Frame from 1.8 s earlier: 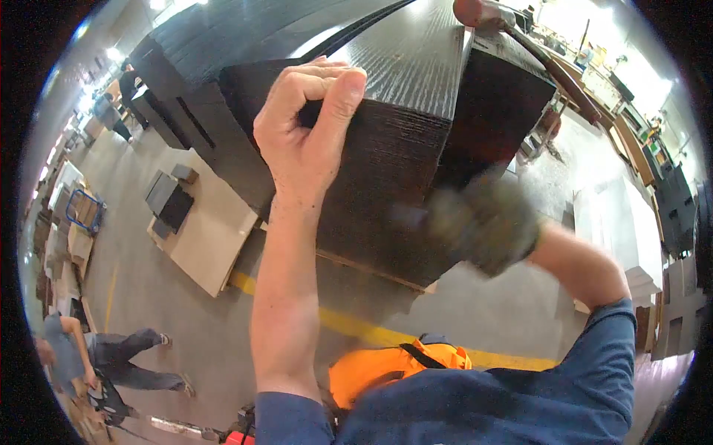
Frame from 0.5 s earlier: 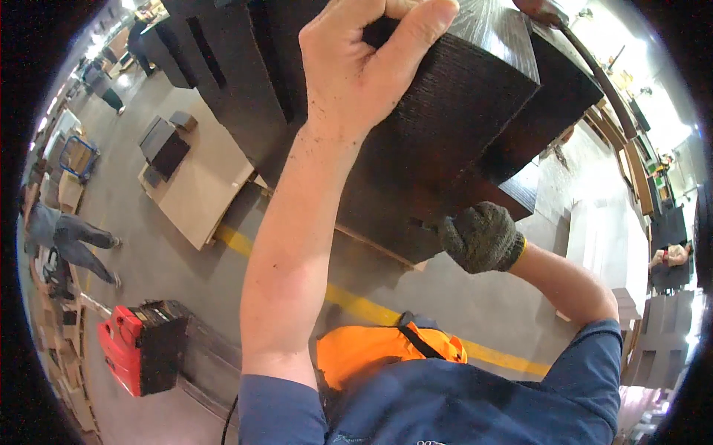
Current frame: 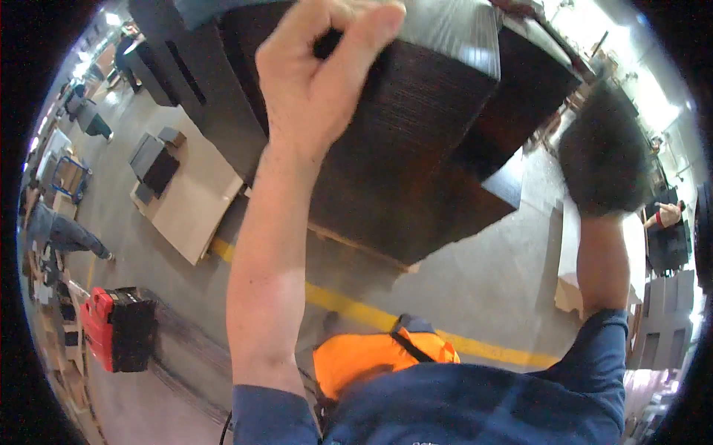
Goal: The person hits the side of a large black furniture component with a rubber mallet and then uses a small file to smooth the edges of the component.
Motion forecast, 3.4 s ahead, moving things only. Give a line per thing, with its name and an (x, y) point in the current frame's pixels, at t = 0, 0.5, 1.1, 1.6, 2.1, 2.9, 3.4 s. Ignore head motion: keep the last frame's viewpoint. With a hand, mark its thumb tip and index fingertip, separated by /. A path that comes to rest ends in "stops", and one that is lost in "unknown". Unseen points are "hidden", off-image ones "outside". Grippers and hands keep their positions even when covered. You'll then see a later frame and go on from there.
small flat metal file: (607, 69) (493, 243) (532, 294) (614, 316) (644, 311) (682, 301) (681, 295)
left hand: (385, 24)/(365, 43) (582, 114)/(560, 113) (672, 233)/(661, 233) (685, 306)/(678, 309) (675, 341)/(670, 343) (627, 342)/(626, 343) (612, 335)/(616, 336)
right hand: (478, 171)/(473, 151) (529, 226)/(517, 207) (552, 302)/(548, 297) (628, 308)/(630, 294) (663, 314)/(667, 300) (680, 311)/(680, 304) (681, 304)/(681, 298)

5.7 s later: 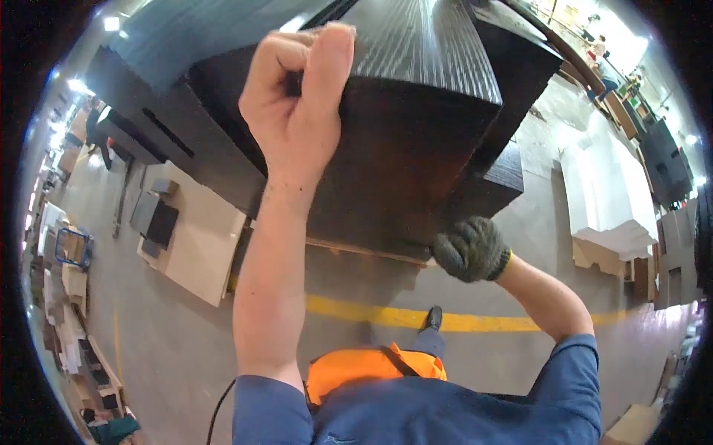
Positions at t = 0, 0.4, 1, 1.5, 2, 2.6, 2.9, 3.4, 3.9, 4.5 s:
small flat metal file: (419, 249) (420, 218) (600, 15) (416, 235) (409, 243) (429, 150) (414, 104) (370, 7) (361, 8) (354, 1)
left hand: (339, 43)/(325, 71) (339, 29)/(321, 71) (320, 49)/(312, 74) (325, 46)/(309, 76) (328, 40)/(313, 67) (317, 53)/(305, 78) (327, 49)/(316, 73) (447, 138)/(427, 117) (476, 166)/(468, 133) (470, 186)/(455, 159)
right hand: (450, 262)/(436, 245) (450, 241)/(441, 227) (483, 169)/(472, 142) (456, 194)/(445, 185) (445, 250)/(433, 238) (453, 200)/(431, 185) (494, 70)/(481, 47) (400, 19)/(404, 21) (396, 6)/(405, 19) (390, 6)/(401, 14)

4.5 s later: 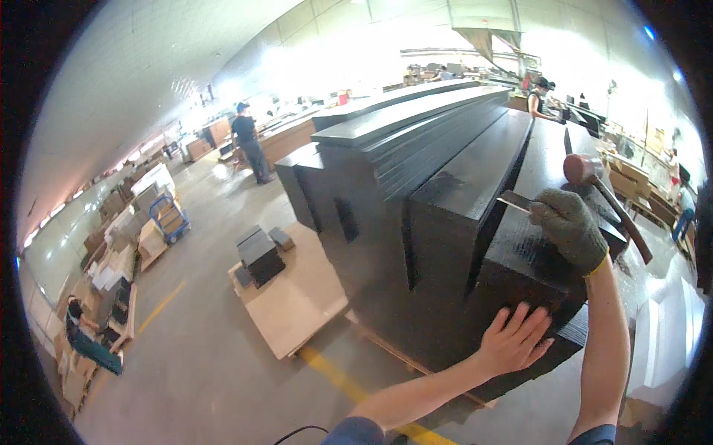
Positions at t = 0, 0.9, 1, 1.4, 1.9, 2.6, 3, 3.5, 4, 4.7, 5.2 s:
small flat metal file: (517, 201) (510, 188) (519, 174) (488, 381) hidden hidden (487, 373) (635, 243) (498, 363) (499, 355) (488, 360)
left hand: (548, 343)/(544, 323) (503, 241)/(506, 245) (503, 234)/(501, 248) (510, 237)/(498, 253) (505, 236)/(497, 251) (498, 243)/(493, 256) (499, 239)/(493, 253) (494, 234)/(488, 248) (497, 239)/(489, 252) (491, 240)/(484, 252) (498, 243)/(490, 254)
right hand: (537, 214)/(540, 218) (536, 214)/(529, 204) (550, 202)/(541, 189) (506, 395)/(505, 379) (546, 343)/(541, 331) (556, 319)/(559, 304) (510, 385)/(510, 377) (542, 351)/(537, 337) (522, 372)/(519, 362) (525, 366)/(518, 355) (532, 340)/(527, 325)

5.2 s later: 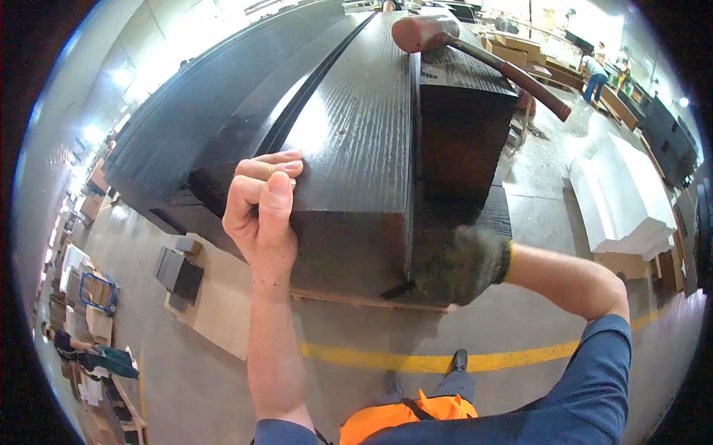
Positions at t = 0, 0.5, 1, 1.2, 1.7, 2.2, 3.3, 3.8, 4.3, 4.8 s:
small flat metal file: (400, 290) (314, 99) (297, 114) (302, 109) (292, 114) (279, 97) (407, 300) (397, 295) (391, 307) (395, 302)
left hand: (282, 176)/(282, 195) (333, 186)/(320, 183) (451, 263)/(436, 248) (446, 257)/(434, 243) (426, 284)/(421, 275) (392, 298)/(401, 286) (302, 181)/(292, 191) (292, 182)/(283, 196) (292, 184)/(281, 192) (290, 185)/(294, 194)
right hand: (444, 248)/(430, 232) (360, 112)/(342, 98) (333, 103)/(347, 109) (334, 102)/(349, 109) (329, 119)/(340, 110) (304, 113)/(311, 99) (438, 307)/(431, 298) (433, 297)/(424, 293) (435, 287)/(424, 276) (437, 279)/(424, 261)

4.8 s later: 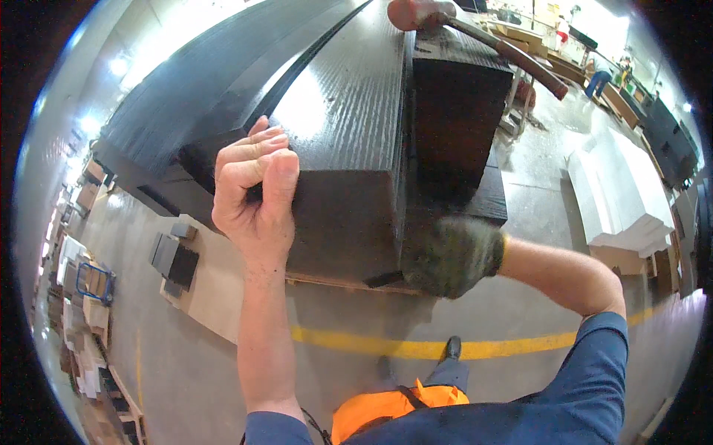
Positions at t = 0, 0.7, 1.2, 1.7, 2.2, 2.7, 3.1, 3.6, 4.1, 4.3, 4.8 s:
small flat metal file: (385, 279) (430, 243) (305, 50) (305, 74) (303, 78) (311, 73) (311, 75) (311, 74) (401, 282) (389, 282) (385, 283)
left hand: (282, 154)/(286, 163) (278, 156)/(278, 163) (280, 159)/(279, 155) (402, 260)/(390, 243) (381, 266)/(380, 245) (387, 269)/(388, 249) (381, 272)/(393, 261) (293, 170)/(291, 148) (243, 146)/(253, 173) (227, 135)/(245, 158) (225, 144)/(243, 162)
right hand: (428, 256)/(415, 239) (430, 270)/(436, 254) (342, 83)/(344, 71) (338, 93)/(343, 82) (335, 114)/(337, 106) (338, 106)/(349, 86) (337, 107)/(348, 90) (351, 117)/(342, 100) (430, 266)/(415, 260) (417, 266)/(405, 262) (405, 265)/(395, 262)

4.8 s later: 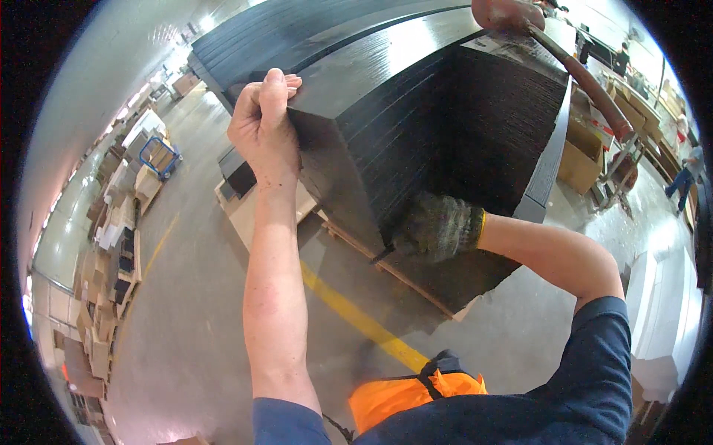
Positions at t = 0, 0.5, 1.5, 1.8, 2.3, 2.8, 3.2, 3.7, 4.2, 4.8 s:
small flat metal file: (382, 255) (366, 249) (381, 257) (385, 259) (391, 253) (374, 140) (370, 161) (364, 194) outside (387, 257)
left hand: (273, 73)/(287, 91) (277, 74)/(289, 93) (281, 85)/(289, 109) (283, 66)/(296, 84) (281, 66)/(295, 82) (275, 67)/(287, 83) (275, 70)/(287, 90) (285, 78)/(292, 104) (290, 79)/(292, 106) (284, 73)/(292, 95)
right hand: (408, 248)/(401, 241) (403, 223)/(391, 205) (407, 173)/(399, 162) (421, 263)/(413, 254) (429, 244)/(414, 239) (410, 195)/(388, 176) (406, 154)/(385, 134) (397, 169)/(389, 149) (425, 68)/(414, 45) (419, 253)/(410, 245)

